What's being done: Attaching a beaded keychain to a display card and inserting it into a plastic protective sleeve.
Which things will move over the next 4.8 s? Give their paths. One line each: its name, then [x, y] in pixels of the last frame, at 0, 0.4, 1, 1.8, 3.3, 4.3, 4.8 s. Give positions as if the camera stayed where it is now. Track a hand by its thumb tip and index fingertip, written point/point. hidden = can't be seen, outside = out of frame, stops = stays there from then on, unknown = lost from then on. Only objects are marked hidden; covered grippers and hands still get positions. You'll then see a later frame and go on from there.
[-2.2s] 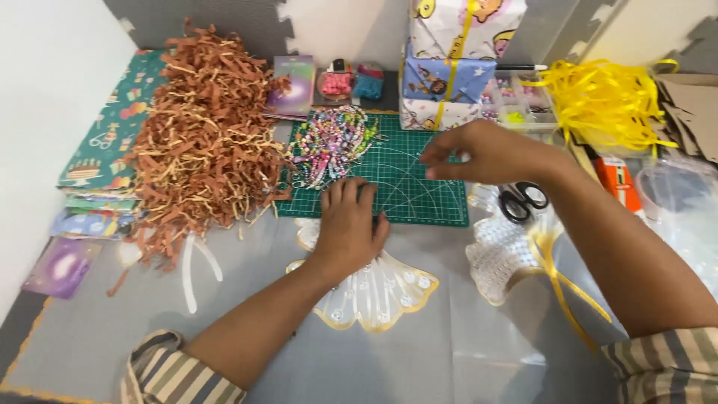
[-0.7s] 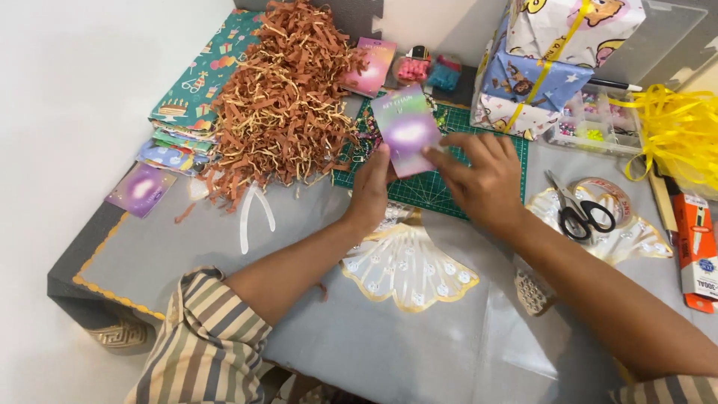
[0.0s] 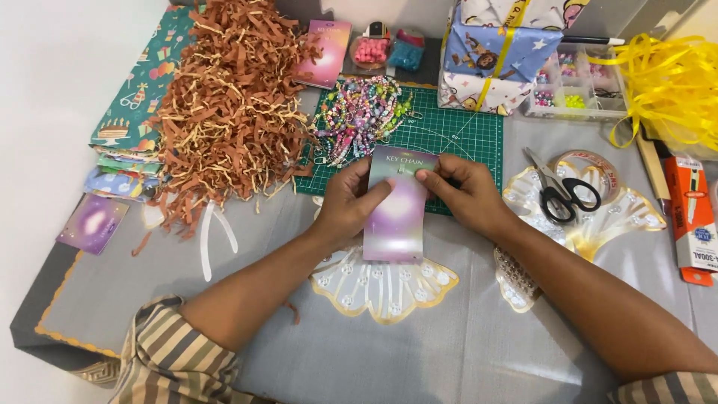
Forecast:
purple and green keychain display card: [397, 204] [391, 207] [399, 222] [405, 190] [428, 178] stops
left hand: [394, 183]/[395, 178] [392, 176]/[393, 173] [400, 191]/[396, 195] [378, 163]/[382, 160] [330, 139]/[334, 136] [389, 179]/[391, 174] [390, 179]/[392, 175]
right hand: [422, 175]/[428, 189] [421, 181]/[423, 180] [409, 191]/[409, 186] [419, 176]/[419, 157] [443, 175]/[462, 122] [410, 186]/[407, 179] [406, 194]/[406, 191]

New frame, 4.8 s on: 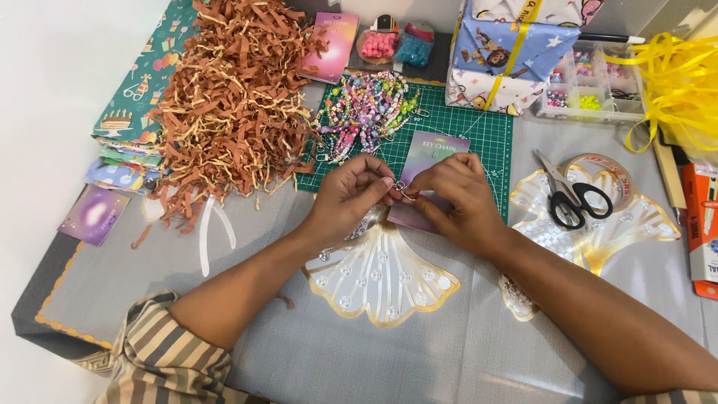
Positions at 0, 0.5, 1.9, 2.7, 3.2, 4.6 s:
beaded keychain with silver clasp: [387, 203] [408, 191] [418, 192] [417, 186] [417, 197] [423, 181]
left hand: [391, 179]/[394, 175] [404, 195]/[408, 174] [395, 198]/[406, 185] [395, 187]/[397, 189] [390, 183]/[389, 195] [366, 169]/[360, 135]
right hand: [408, 195]/[407, 192] [417, 188]/[416, 180] [423, 177]/[416, 168] [414, 187]/[410, 176] [405, 200]/[407, 177] [416, 186]/[413, 172]

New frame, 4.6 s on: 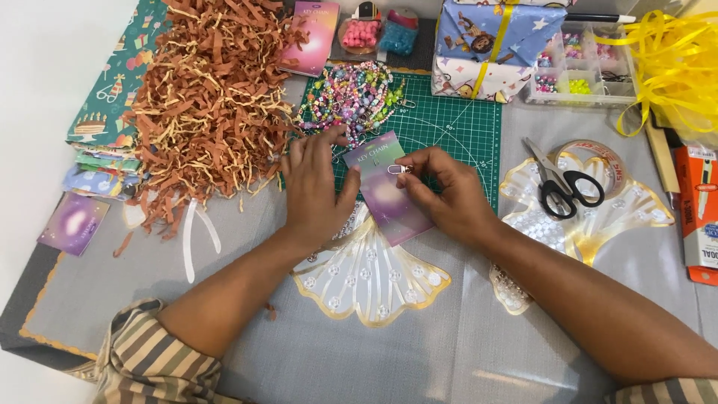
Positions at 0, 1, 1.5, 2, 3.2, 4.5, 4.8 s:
purple and green keychain display card: [389, 189] [374, 195] [386, 200] [381, 204] [394, 193] [410, 179] [415, 178]
beaded keychain with silver clasp: [411, 174] [406, 167] [405, 191] [404, 193] [416, 184] [412, 189] [413, 189]
left hand: [352, 165]/[343, 129] [356, 166]/[361, 173] [382, 188]/[388, 183] [379, 186]/[373, 199] [389, 196]/[387, 192] [396, 199]/[387, 200] [392, 199]/[385, 201]
right hand: [404, 180]/[401, 165] [405, 171]/[403, 156] [394, 191]/[397, 179] [390, 193]/[396, 184] [405, 182]/[408, 172] [400, 187]/[404, 178] [399, 190]/[407, 181]

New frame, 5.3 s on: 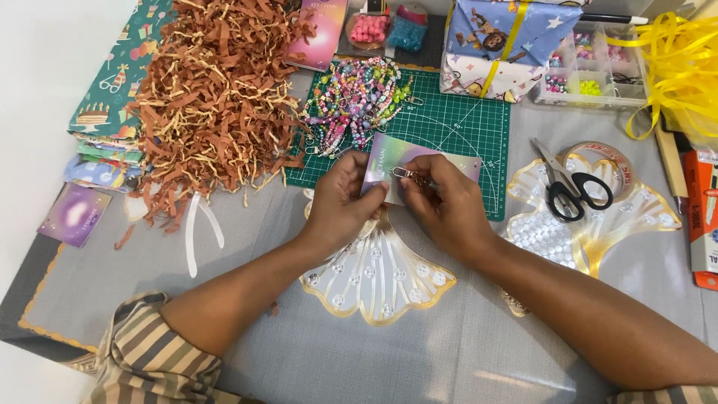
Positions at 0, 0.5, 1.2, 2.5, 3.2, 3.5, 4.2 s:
purple and green keychain display card: [421, 172] [421, 175] [421, 175] [418, 176] [416, 179] [413, 181] [413, 221]
beaded keychain with silver clasp: [416, 178] [408, 182] [409, 187] [408, 173] [408, 182] [414, 170] [366, 81]
left hand: [387, 185]/[383, 173] [382, 178]/[386, 188] [386, 184]/[392, 194] [404, 189]/[403, 187] [401, 192]/[398, 192] [393, 189]/[397, 188] [396, 194]/[392, 180]
right hand: [407, 181]/[409, 170] [403, 186]/[400, 175] [400, 187]/[400, 179] [400, 173]/[400, 167] [401, 180]/[402, 175] [411, 177]/[410, 164] [372, 73]/[359, 52]

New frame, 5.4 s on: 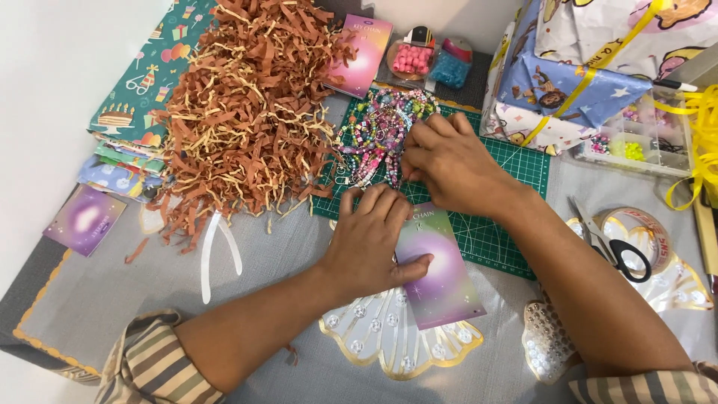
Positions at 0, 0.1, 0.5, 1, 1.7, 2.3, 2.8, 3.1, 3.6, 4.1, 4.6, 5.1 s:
purple and green keychain display card: [435, 265] [434, 267] [463, 309] stops
pink and teal beaded keychain: hidden [404, 161] [425, 208] [425, 248] [423, 254] [419, 268] [413, 258] [415, 258] [418, 236] [417, 270] [449, 292] [452, 277]
left hand: [429, 256]/[407, 221] [429, 244]/[404, 213] [420, 227]/[409, 193] [410, 246]/[418, 231] [422, 236]/[427, 216] [433, 261]/[430, 245] [427, 236]/[426, 229] [424, 231]/[428, 227] [384, 202]/[392, 202] [422, 243]/[428, 241] [428, 242]/[435, 244] [426, 238]/[432, 238]
right hand: [410, 171]/[417, 176] [408, 162]/[416, 166] [467, 176]/[457, 183] [459, 233]/[454, 234] [444, 236]/[454, 227] [436, 235]/[439, 227] [448, 225]/[436, 226] [422, 256]/[417, 240] [430, 263]/[433, 262] [432, 257]/[418, 266] [435, 255]/[424, 265] [429, 257]/[426, 250]

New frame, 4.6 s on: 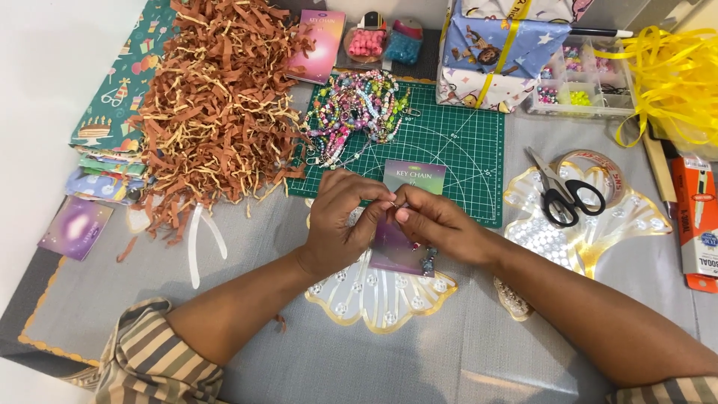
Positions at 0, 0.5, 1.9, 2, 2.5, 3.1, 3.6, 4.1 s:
purple and green keychain display card: [407, 218] [407, 218] [407, 218] [407, 218] [407, 218] [407, 218] [407, 213] [417, 233]
pink and teal beaded keychain: [415, 242] [417, 229] [420, 218] [420, 219] [419, 215] [417, 214] [433, 206] [436, 211]
left hand: [387, 197]/[394, 198] [384, 193]/[391, 193] [379, 186]/[380, 208] [378, 186]/[379, 208] [376, 183]/[378, 207] [378, 183]/[384, 204] [384, 190]/[395, 163] [396, 206]/[389, 194]
right hand: [400, 212]/[392, 224] [396, 216]/[393, 211] [396, 223]/[395, 192] [396, 226]/[395, 193] [397, 215]/[393, 190] [400, 211]/[396, 193] [423, 183]/[426, 168] [422, 180]/[426, 166]

